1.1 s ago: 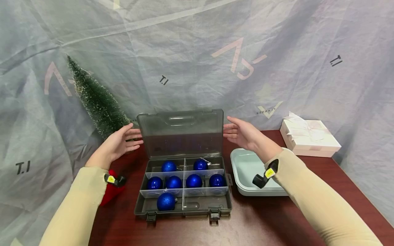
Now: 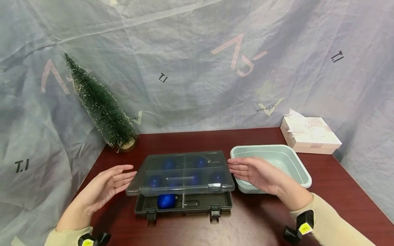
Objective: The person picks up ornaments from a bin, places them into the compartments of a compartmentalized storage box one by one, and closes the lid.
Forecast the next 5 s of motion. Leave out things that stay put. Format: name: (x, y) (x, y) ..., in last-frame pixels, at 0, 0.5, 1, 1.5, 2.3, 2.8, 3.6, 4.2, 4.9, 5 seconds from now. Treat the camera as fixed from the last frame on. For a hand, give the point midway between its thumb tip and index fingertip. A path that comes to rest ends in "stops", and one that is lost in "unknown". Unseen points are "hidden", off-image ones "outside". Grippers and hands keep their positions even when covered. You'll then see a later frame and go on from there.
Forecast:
translucent gray storage box lid: (182, 173) (184, 181) stops
left hand: (129, 168) (130, 179) (140, 180) (203, 206) stops
right hand: (236, 160) (230, 174) (226, 183) (225, 184) (227, 188) (222, 223) (218, 212) (211, 196) stops

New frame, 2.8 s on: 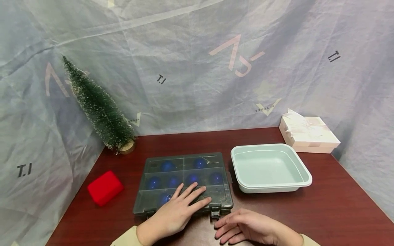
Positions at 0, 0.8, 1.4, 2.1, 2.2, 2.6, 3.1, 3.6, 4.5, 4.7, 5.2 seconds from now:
left hand: (206, 205) (205, 206) (206, 206) (205, 206) (204, 207) (159, 180) (146, 187) stops
right hand: (222, 224) (218, 213) (211, 197) (210, 197) (210, 197) (211, 197) (210, 196) (180, 219) (160, 223) (155, 225) (148, 213)

